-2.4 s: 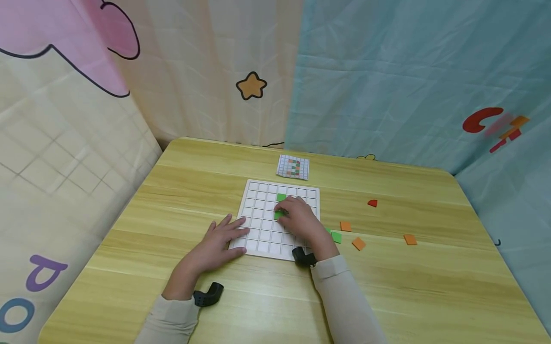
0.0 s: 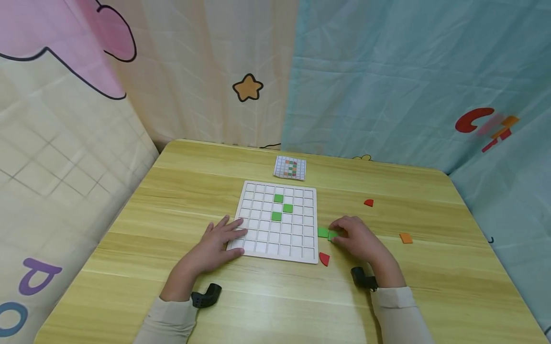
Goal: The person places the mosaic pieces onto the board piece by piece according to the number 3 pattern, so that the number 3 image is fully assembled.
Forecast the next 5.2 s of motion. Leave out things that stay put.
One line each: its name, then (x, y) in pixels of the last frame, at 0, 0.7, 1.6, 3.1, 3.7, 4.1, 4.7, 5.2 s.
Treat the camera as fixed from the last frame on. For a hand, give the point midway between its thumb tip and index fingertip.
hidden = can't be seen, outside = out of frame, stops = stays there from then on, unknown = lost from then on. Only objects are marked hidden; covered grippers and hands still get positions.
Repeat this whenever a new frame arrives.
green square mosaic tile: (332, 235) (332, 234) (332, 233) (302, 222) (290, 224) (287, 227) stops
right hand: (330, 236) (330, 238) (329, 236) (298, 224) (285, 226) stops

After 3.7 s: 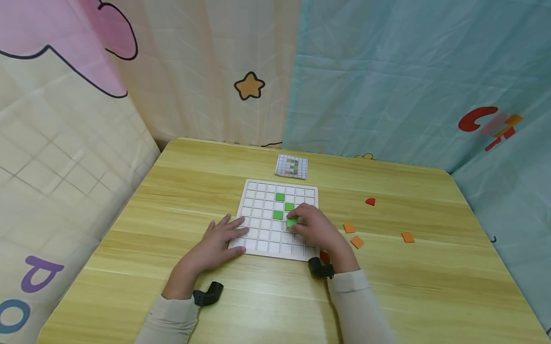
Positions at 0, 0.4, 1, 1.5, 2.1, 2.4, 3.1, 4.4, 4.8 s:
right hand: (287, 225) (283, 227) (283, 228) (283, 227) (283, 228) (282, 227) (300, 221) (323, 230) (321, 232)

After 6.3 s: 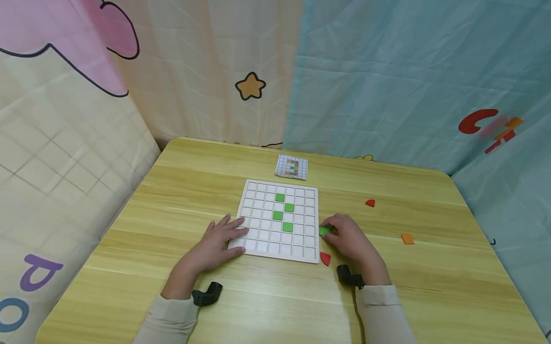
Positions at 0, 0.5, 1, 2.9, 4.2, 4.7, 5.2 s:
green square mosaic tile: (325, 230) (324, 228) (313, 222) (277, 230) (276, 235) stops
right hand: (321, 234) (320, 230) (309, 224) (272, 233) stops

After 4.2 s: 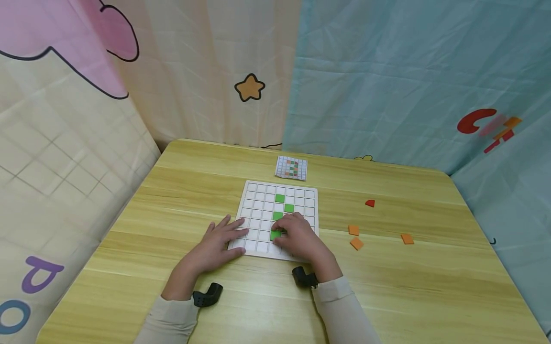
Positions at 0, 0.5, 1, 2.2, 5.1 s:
right hand: (271, 238) (271, 238) (271, 237) (309, 218) (352, 229)

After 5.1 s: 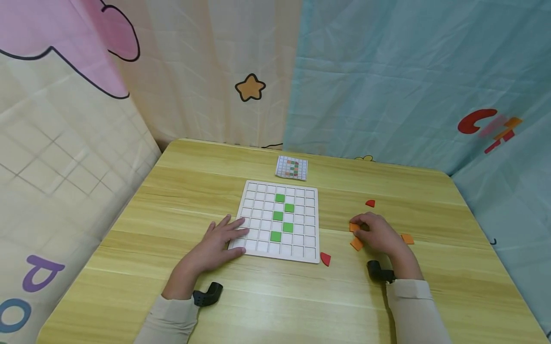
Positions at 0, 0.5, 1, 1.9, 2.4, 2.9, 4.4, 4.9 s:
orange square mosaic tile: (354, 227) (352, 224) (340, 215) (312, 205) (293, 200) (283, 195) (269, 197) (269, 196)
right hand: (352, 229) (350, 225) (338, 217) (309, 205) (290, 201) (278, 195) (266, 198) (266, 197)

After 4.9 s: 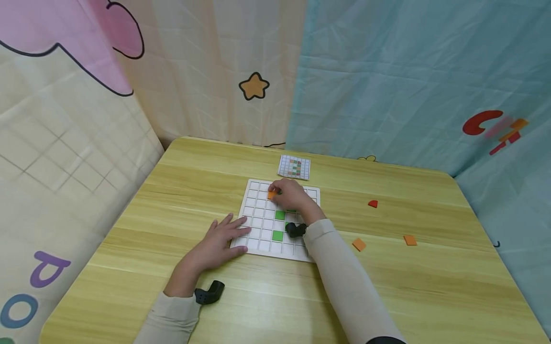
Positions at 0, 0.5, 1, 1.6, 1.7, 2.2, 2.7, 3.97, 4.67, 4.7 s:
right hand: (268, 196) (268, 196) (268, 196) (277, 195) (280, 196) (306, 199) (339, 206) (361, 234) stops

